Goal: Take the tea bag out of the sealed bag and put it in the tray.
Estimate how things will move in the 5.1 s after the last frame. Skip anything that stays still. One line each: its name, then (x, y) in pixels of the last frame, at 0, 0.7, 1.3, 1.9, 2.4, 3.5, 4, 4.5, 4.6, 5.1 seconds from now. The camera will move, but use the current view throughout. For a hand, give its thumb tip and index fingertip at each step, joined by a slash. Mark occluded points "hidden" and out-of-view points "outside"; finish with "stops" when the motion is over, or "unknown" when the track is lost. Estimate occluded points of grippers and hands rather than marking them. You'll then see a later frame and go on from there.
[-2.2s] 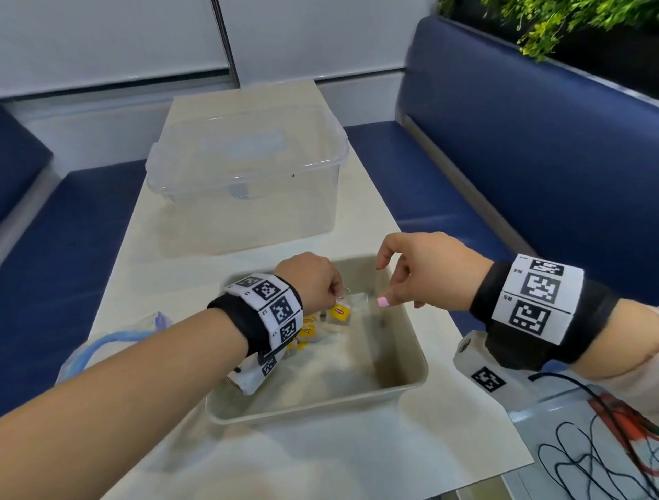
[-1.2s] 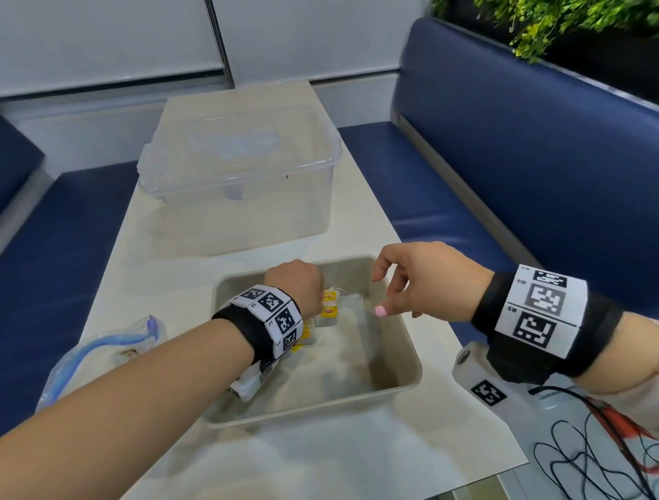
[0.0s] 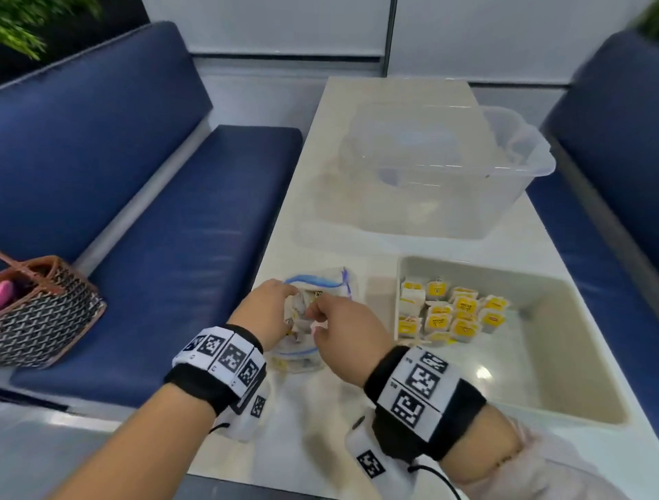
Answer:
clear zip bag with blue seal: (307, 322) (303, 323) (290, 324) (310, 318) stops
tea bag with yellow tag: hidden hidden (292, 282) (297, 258) (311, 249) (317, 261) (317, 255) (373, 226) (382, 228) (500, 293)
left hand: (292, 317)/(302, 290) (284, 316)/(301, 279) (307, 296)/(301, 281) (295, 256)/(293, 246) (313, 258)/(308, 251) (320, 229)/(317, 240) (320, 226)/(314, 225) (377, 232)/(377, 235) (384, 241)/(386, 241) (422, 337)/(426, 305)
right hand: (315, 319)/(303, 306) (302, 325)/(304, 312) (307, 285)/(304, 283) (314, 262)/(318, 251) (319, 254)/(322, 222) (334, 237)/(337, 239) (351, 278)/(322, 252) (367, 217)/(380, 210) (376, 216)/(386, 214) (496, 277)/(494, 275)

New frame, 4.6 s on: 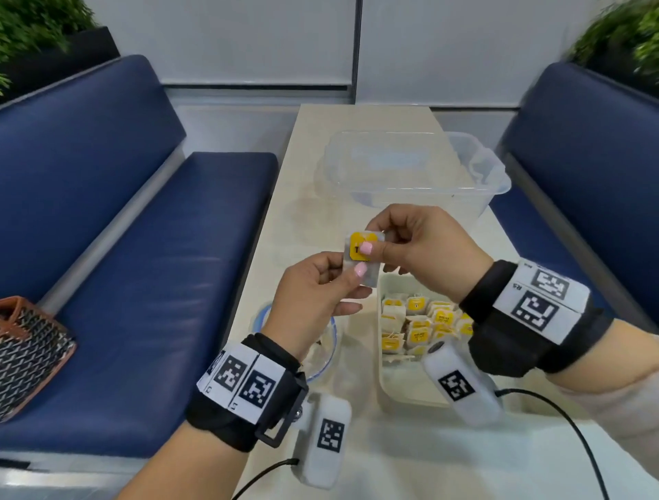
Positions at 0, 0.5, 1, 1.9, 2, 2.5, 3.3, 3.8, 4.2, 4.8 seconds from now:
clear zip bag with blue seal: (312, 348) (312, 348) (312, 348) (312, 348) (312, 348) (296, 356) (286, 366) (308, 347) stops
tea bag with yellow tag: (362, 256) (473, 307) (478, 325) (459, 309) (482, 314) (482, 314) (482, 314) (482, 314) (482, 314) hidden
tea bag with yellow tag: hidden hidden hidden hidden hidden hidden (268, 337) (323, 306) (446, 307) (474, 330)
left hand: (365, 264)/(367, 264) (407, 353)/(408, 322) (403, 387)/(404, 353) (366, 350)/(372, 335) (322, 329)/(334, 322) (268, 363)/(278, 318) (281, 344)/(267, 308) (307, 294)/(327, 300) (384, 331)/(376, 313) (386, 363)/(376, 333)
right hand: (356, 242)/(365, 239) (469, 291)/(467, 289) (482, 323)/(479, 327) (462, 316)/(459, 310) (466, 306)/(465, 298) (287, 328)/(281, 332) (272, 323)/(268, 319) (353, 302)/(324, 284) (449, 293)/(451, 292) (487, 332)/(484, 335)

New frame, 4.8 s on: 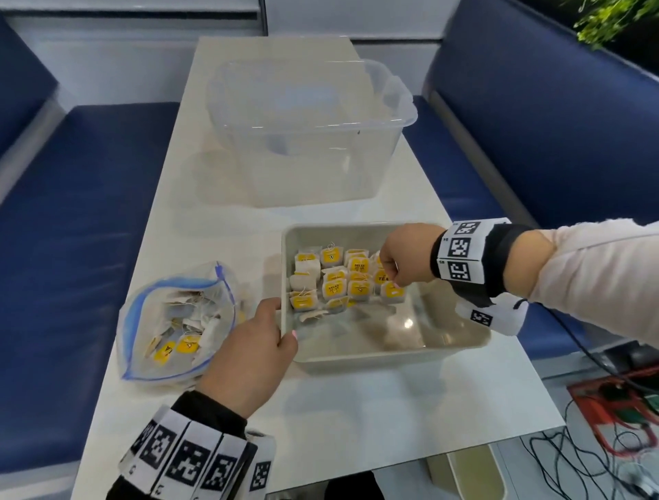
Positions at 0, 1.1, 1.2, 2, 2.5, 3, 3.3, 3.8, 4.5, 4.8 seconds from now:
clear zip bag with blue seal: (179, 326) (179, 326) (179, 326) (148, 360) (164, 341) stops
tea bag with yellow tag: hidden hidden hidden hidden (147, 298) (148, 296) (164, 295) (166, 279) (196, 272) (196, 253)
left hand: (291, 324)/(282, 293) (268, 304)/(259, 280) (209, 305)/(213, 292) (162, 366)/(165, 317) (157, 323)/(137, 288) (132, 294)/(134, 293) (139, 274)/(148, 288) (178, 269)/(181, 265) (198, 259)/(193, 257) (198, 264)/(193, 244)
right hand: (396, 274)/(394, 277) (387, 272)/(385, 263) (359, 258)/(360, 251) (179, 314)/(179, 314) (142, 299)/(149, 289) (129, 265)/(149, 273) (165, 284)/(166, 268) (200, 255)/(200, 241) (196, 303)/(210, 285) (207, 276)/(208, 260)

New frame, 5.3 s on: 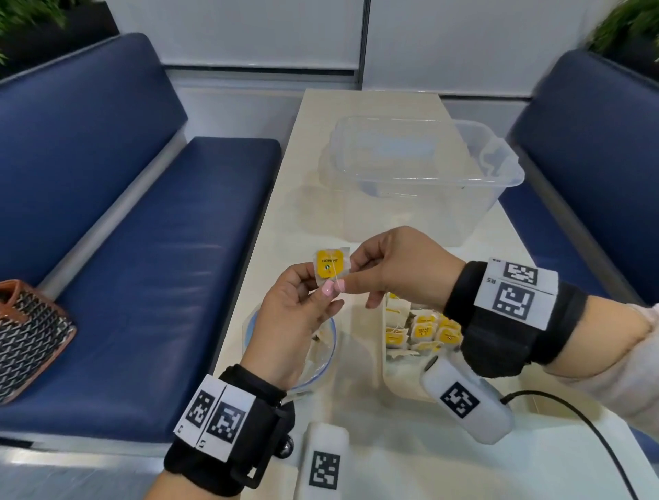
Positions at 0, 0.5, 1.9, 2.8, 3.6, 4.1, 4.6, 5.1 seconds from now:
clear zip bag with blue seal: (304, 350) (304, 350) (304, 350) (304, 350) (304, 350) (292, 350) (291, 356) (293, 356)
tea bag with yellow tag: (331, 266) (336, 266) (429, 298) (460, 344) (450, 347) stops
left hand: (334, 280)/(332, 268) (333, 279)/(337, 265) (423, 286)/(421, 289) (405, 378)/(408, 347) (352, 338)/(357, 322) (267, 361)/(267, 323) (263, 365)/(263, 318) (264, 361)/(262, 313)
right hand: (326, 284)/(344, 280) (327, 286)/(358, 287) (433, 278)/(435, 271) (462, 334)/(463, 336) (452, 331)/(451, 323) (310, 312)/(301, 317) (287, 359)/(285, 355) (273, 339)/(268, 339)

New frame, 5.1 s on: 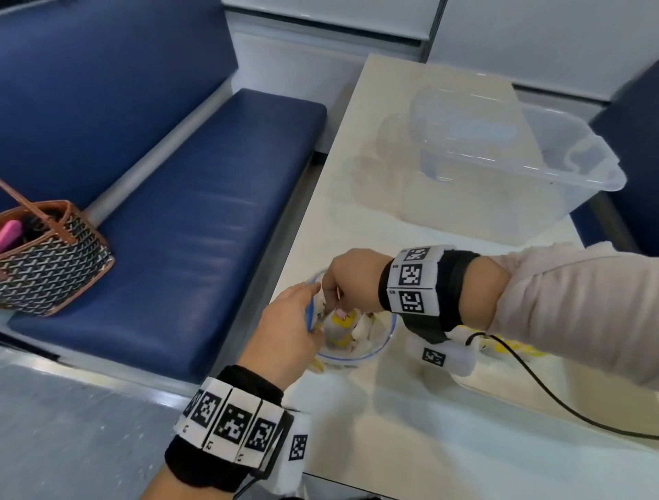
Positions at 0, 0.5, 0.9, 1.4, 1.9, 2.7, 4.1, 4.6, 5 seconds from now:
clear zip bag with blue seal: (350, 325) (392, 318) stops
tea bag with yellow tag: (341, 323) (348, 280) (380, 268) (439, 279) (431, 264) (435, 238) (445, 215) (455, 217) (490, 253)
left hand: (322, 324)/(324, 276) (338, 282)/(340, 284) (381, 265)/(382, 266) (435, 270)/(431, 287) (425, 254)/(424, 277) (425, 236)/(438, 248) (447, 231)/(445, 220) (443, 226)/(440, 228) (473, 243)/(469, 247)
right hand: (335, 304)/(328, 303) (337, 238)/(340, 251) (386, 259)/(388, 258) (432, 248)/(437, 248) (471, 254)/(486, 260) (446, 281)/(457, 277) (450, 256)/(461, 252) (452, 268)/(443, 248) (491, 231)/(498, 220)

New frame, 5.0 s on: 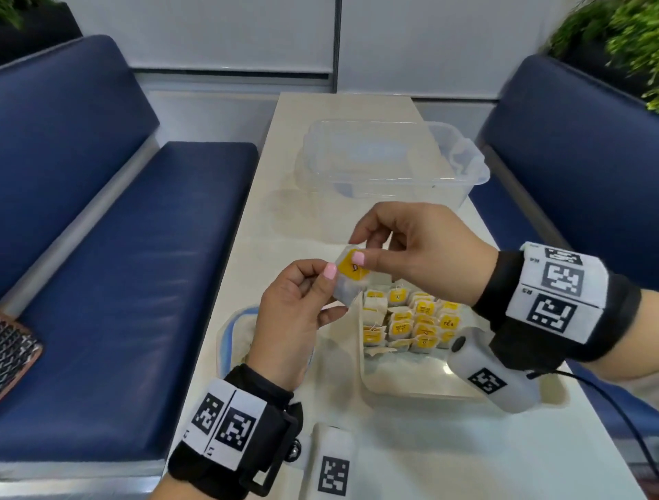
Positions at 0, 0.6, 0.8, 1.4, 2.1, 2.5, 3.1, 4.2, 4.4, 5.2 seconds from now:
clear zip bag with blue seal: (247, 345) (247, 345) (247, 345) (247, 345) (247, 345) (247, 345) (247, 345) (247, 345) (247, 345) (269, 361)
tea bag with yellow tag: (351, 272) (392, 276) (371, 259) (359, 266) (350, 257) (355, 259) (435, 314) (453, 344) (453, 344) hidden
left hand: (334, 267)/(338, 269) (389, 288)/(390, 267) (375, 278)/(380, 260) (375, 289)/(379, 270) (363, 269)/(368, 262) (357, 260)/(369, 259) (445, 313)/(434, 310) (381, 375)/(375, 355) (374, 358)/(366, 343) (233, 379)/(247, 329)
right hand: (344, 254)/(350, 243) (376, 251)/(379, 247) (385, 242)/(400, 240) (370, 288)/(386, 281) (356, 290)/(373, 287) (368, 271)/(387, 266) (437, 295)/(436, 296) (455, 335)/(460, 332) (454, 338)/(458, 329) (265, 362)/(261, 354)

